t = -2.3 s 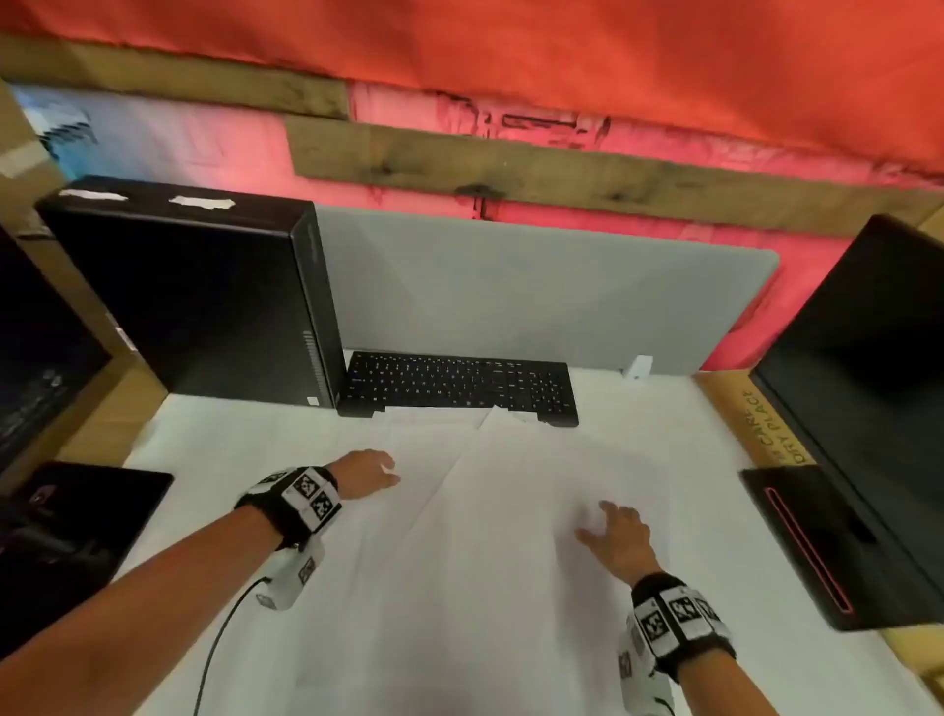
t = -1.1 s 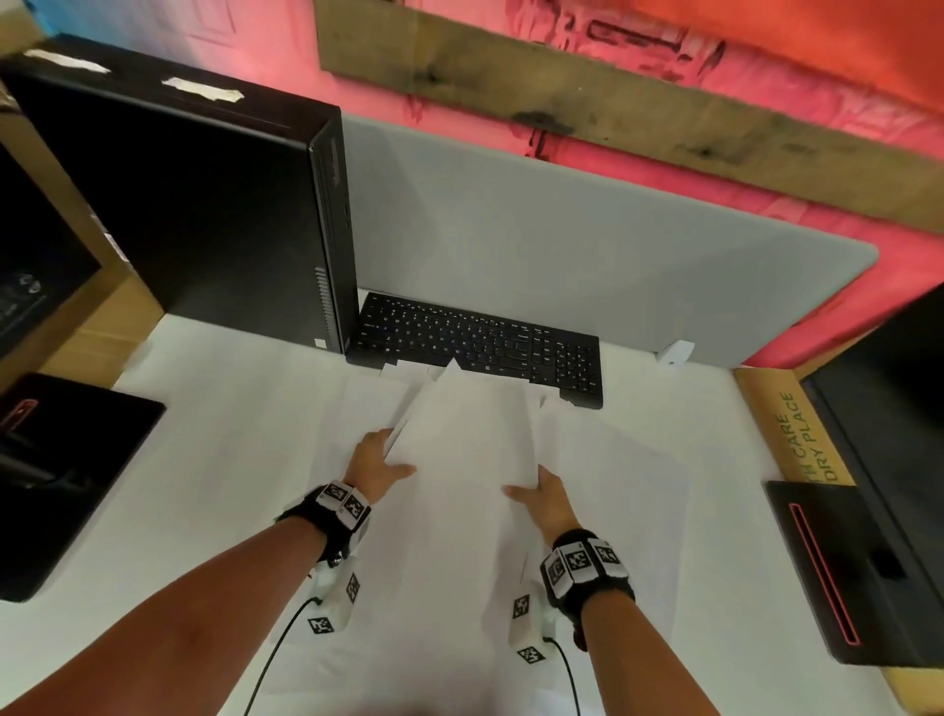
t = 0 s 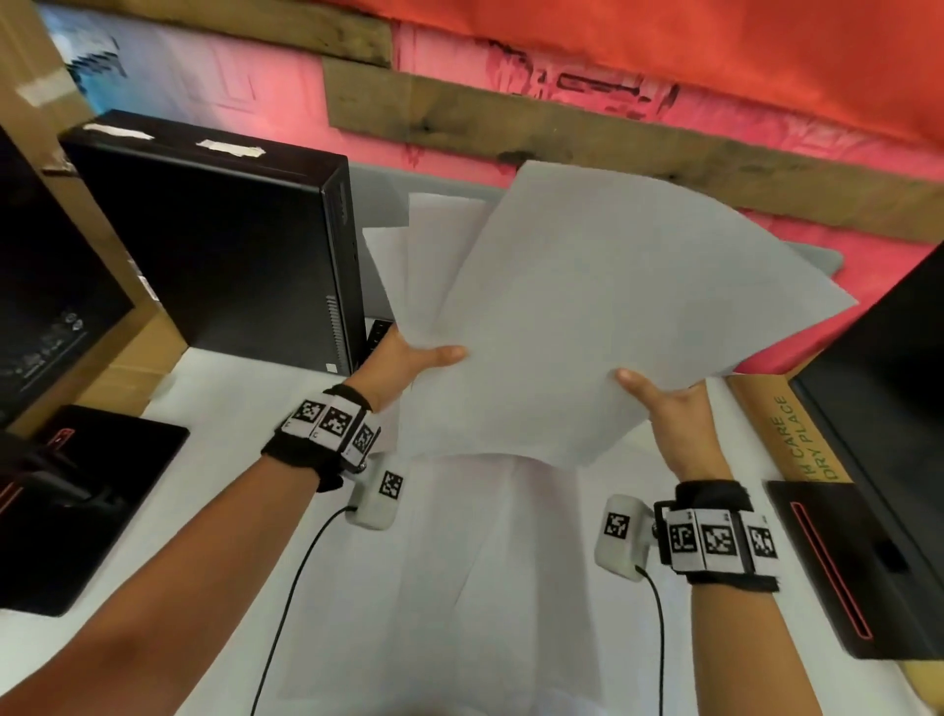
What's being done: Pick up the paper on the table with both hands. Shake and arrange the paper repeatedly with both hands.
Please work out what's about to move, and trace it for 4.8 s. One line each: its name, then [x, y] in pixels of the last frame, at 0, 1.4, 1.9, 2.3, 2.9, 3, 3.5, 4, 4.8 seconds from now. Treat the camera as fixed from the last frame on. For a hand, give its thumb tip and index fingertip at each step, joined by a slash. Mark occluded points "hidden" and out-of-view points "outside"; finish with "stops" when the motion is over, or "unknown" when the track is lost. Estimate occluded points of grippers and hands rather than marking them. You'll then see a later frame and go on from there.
stack of white paper sheets: [568, 317] [514, 523] [505, 520] [509, 523] [525, 524] [522, 518] [517, 513] [521, 517] [547, 359]
left hand: [471, 351]/[461, 311] [412, 471]/[355, 451] [382, 454]/[361, 439] [404, 451]/[387, 450] [468, 497]/[460, 476] [467, 488]/[462, 472] [479, 488]/[466, 469] [482, 508]/[471, 489] [489, 376]/[483, 342]
right hand: [616, 370]/[634, 337] [617, 524]/[637, 529] [615, 512]/[644, 515] [608, 515]/[636, 509] [599, 518]/[607, 507] [587, 515]/[620, 484] [572, 516]/[575, 499] [572, 508]/[590, 487] [606, 403]/[619, 377]

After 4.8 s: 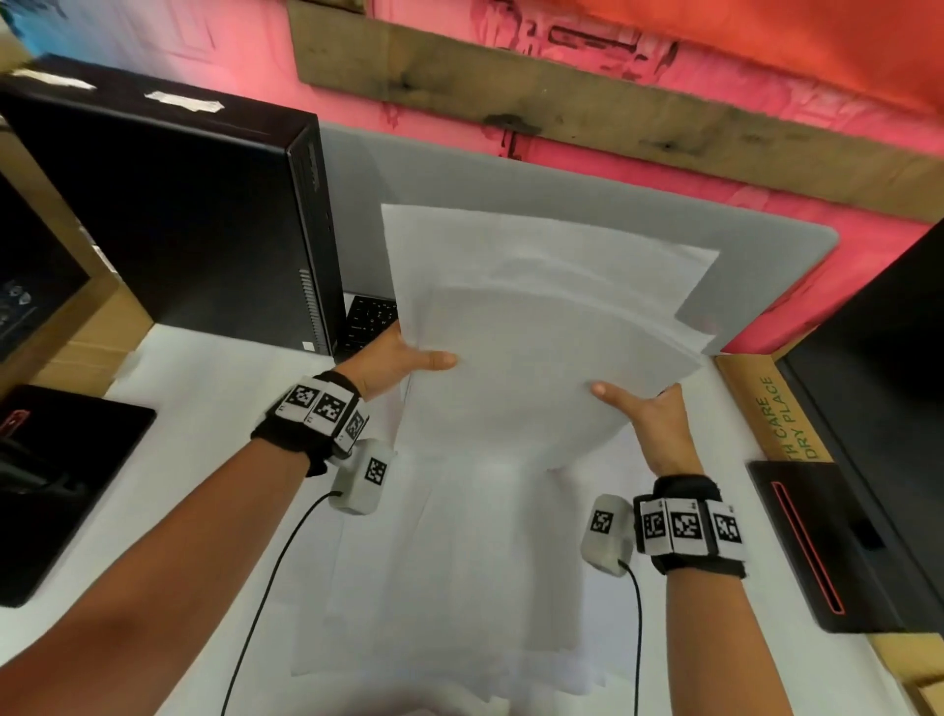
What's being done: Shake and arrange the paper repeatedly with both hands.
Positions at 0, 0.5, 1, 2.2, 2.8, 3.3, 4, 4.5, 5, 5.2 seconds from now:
stack of white paper sheets: [531, 340] [526, 344] [518, 374] [446, 498] [468, 477] [460, 503] [498, 370] [510, 337] [507, 342] [507, 327]
left hand: [468, 358]/[464, 321] [462, 332]/[463, 308] [468, 362]/[456, 332] [371, 457]/[323, 420] [378, 443]/[303, 402] [407, 455]/[382, 457] [413, 382]/[404, 339] [428, 364]/[411, 312] [453, 350]/[445, 303] [444, 332]/[428, 290]
right hand: [592, 385]/[607, 359] [569, 366]/[581, 346] [549, 394]/[564, 372] [510, 475]/[535, 431] [530, 482]/[537, 459] [508, 496]/[518, 484] [549, 425]/[556, 397] [561, 395]/[583, 353] [545, 369]/[565, 330] [569, 360]/[588, 323]

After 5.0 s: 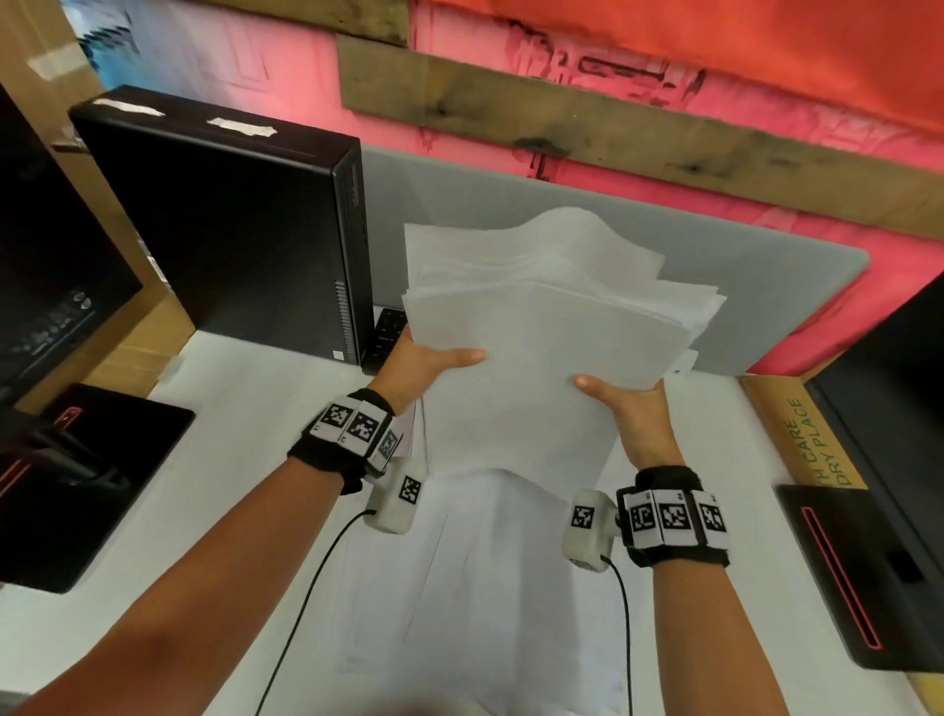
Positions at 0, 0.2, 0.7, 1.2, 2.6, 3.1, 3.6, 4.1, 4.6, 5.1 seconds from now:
stack of white paper sheets: [534, 354] [535, 340] [536, 350] [525, 363] [533, 376] [547, 340] [543, 376] [535, 376] [524, 401] [548, 378]
left hand: [481, 361]/[475, 316] [475, 343]/[460, 303] [476, 334]/[465, 308] [470, 356]/[461, 317] [487, 356]/[476, 310] [492, 323]/[472, 290] [478, 261]/[488, 252] [484, 368]/[461, 350] [407, 358]/[441, 367] [471, 416]/[469, 370]
right hand: [571, 382]/[592, 344] [595, 374]/[615, 338] [621, 352]/[639, 330] [572, 372]/[591, 346] [589, 383]/[602, 348] [605, 342]/[632, 323] [654, 302]/[661, 320] [576, 401]/[577, 390] [564, 411]/[575, 407] [574, 432]/[592, 393]

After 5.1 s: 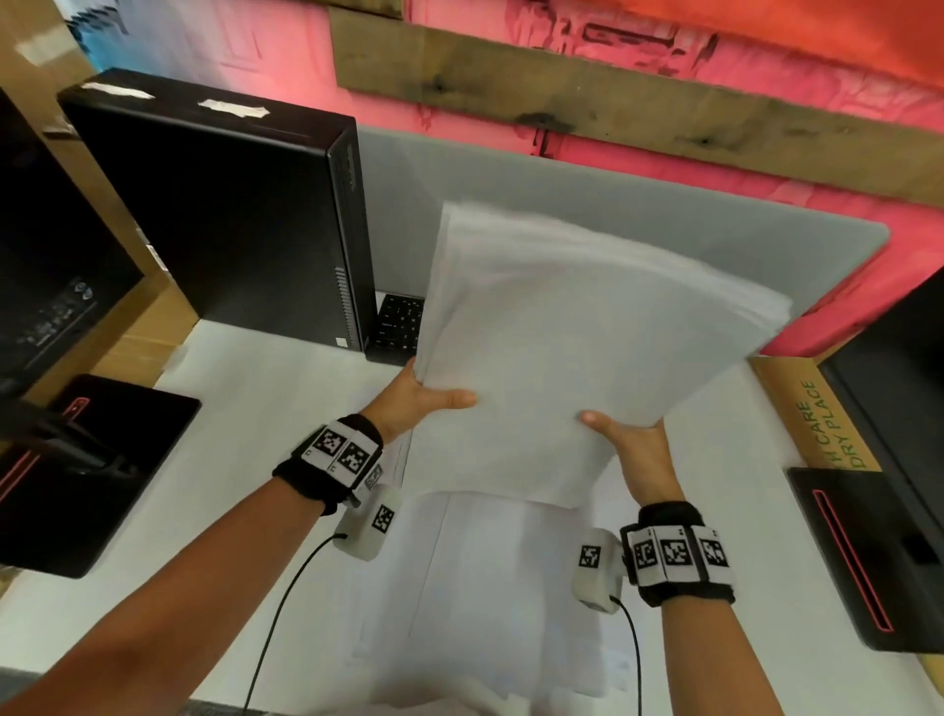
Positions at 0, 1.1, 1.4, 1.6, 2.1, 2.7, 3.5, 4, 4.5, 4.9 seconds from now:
stack of white paper sheets: [553, 362] [538, 369] [545, 410] [521, 512] [527, 511] [516, 504] [505, 525] [511, 523] [524, 496] [529, 476]
left hand: [474, 401]/[472, 355] [491, 369]/[462, 350] [485, 387]/[484, 367] [443, 463]/[435, 454] [413, 460]/[372, 419] [395, 442]/[385, 420] [439, 472]/[430, 454] [457, 464]/[425, 446] [407, 410]/[346, 384] [389, 416]/[395, 434]
right hand: [579, 416]/[598, 376] [568, 394]/[586, 370] [597, 416]/[600, 410] [586, 498]/[599, 504] [586, 492]/[609, 498] [564, 508]/[593, 496] [553, 501]/[576, 489] [558, 504]/[570, 491] [586, 488]/[591, 473] [593, 487]/[596, 477]

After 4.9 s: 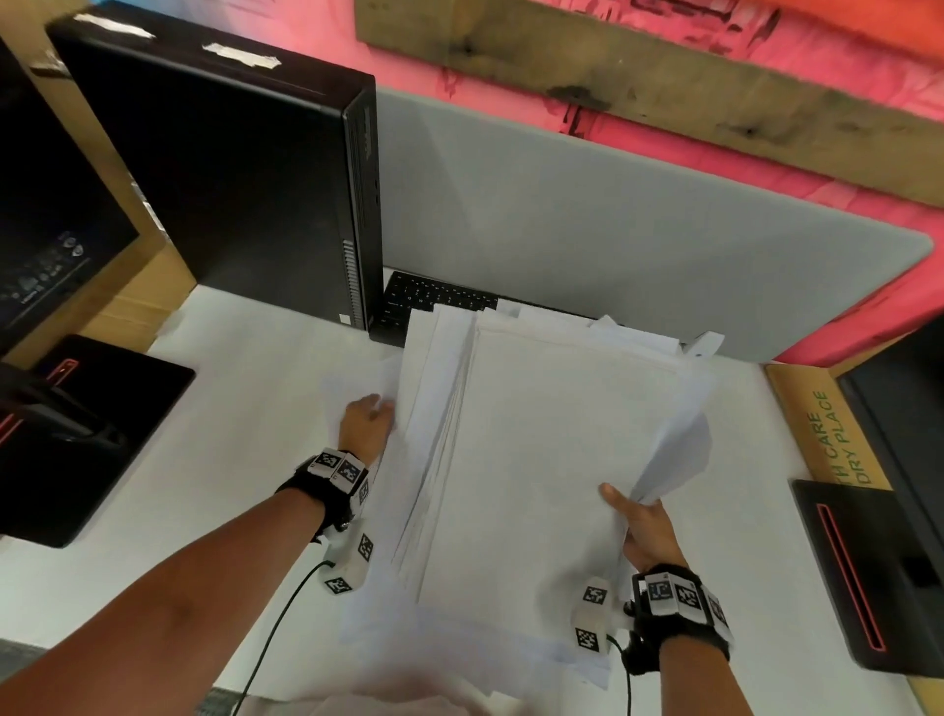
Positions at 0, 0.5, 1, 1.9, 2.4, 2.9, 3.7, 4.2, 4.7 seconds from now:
stack of white paper sheets: [531, 472] [508, 487] [536, 444] [573, 381] [600, 335] [585, 328] [577, 337] [595, 317] [556, 340]
left hand: [390, 401]/[395, 420] [431, 439]/[414, 418] [375, 374]/[358, 367] [393, 297]/[447, 305] [467, 369]/[468, 323] [470, 360]/[467, 331] [499, 334]/[499, 279] [497, 307]/[499, 241] [485, 293]/[474, 247]
right hand: [597, 489]/[600, 478] [566, 499]/[575, 475] [601, 475]/[598, 471] [633, 430]/[629, 432] [656, 417]/[653, 416] [628, 387]/[625, 389] [649, 386]/[653, 350] [673, 353]/[690, 318] [660, 330]/[662, 317]

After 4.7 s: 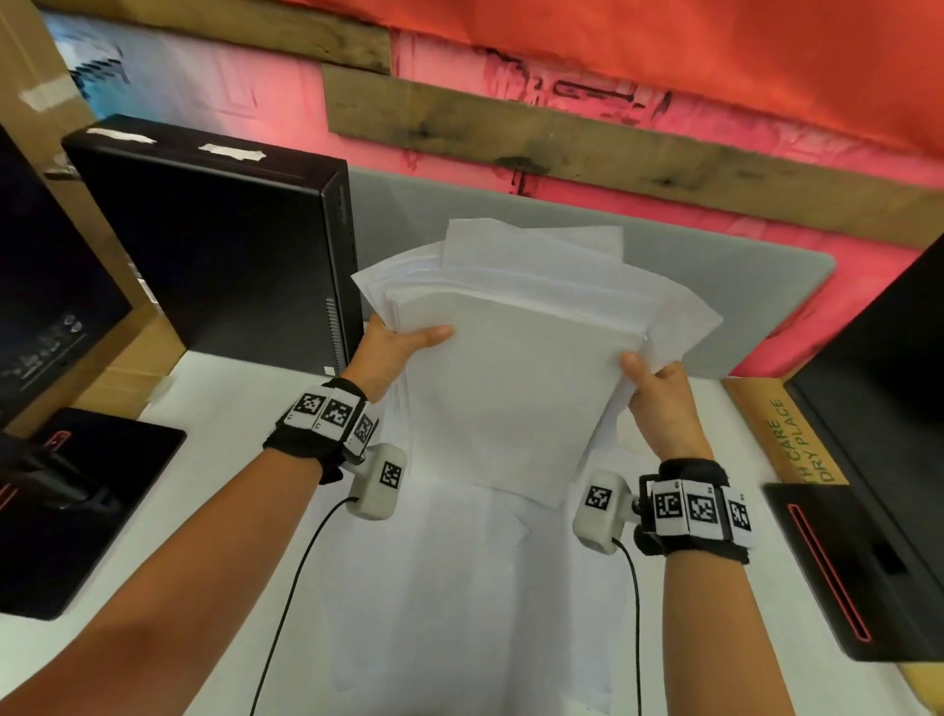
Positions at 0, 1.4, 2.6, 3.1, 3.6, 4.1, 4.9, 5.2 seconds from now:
stack of white paper sheets: [519, 366] [512, 389] [549, 357] [521, 397] [539, 355] [519, 388] [519, 388] [524, 356]
left hand: [454, 331]/[441, 293] [448, 339]/[443, 335] [447, 415]/[447, 388] [466, 388]/[451, 329] [474, 321]/[480, 294] [474, 352]/[466, 308] [460, 330]/[463, 308] [471, 303]/[458, 273]
right hand: [605, 349]/[607, 339] [564, 416]/[568, 411] [574, 428]/[583, 419] [570, 407]/[595, 364] [596, 361]/[625, 327] [596, 339]/[643, 271] [592, 355]/[606, 341] [587, 352]/[598, 333]

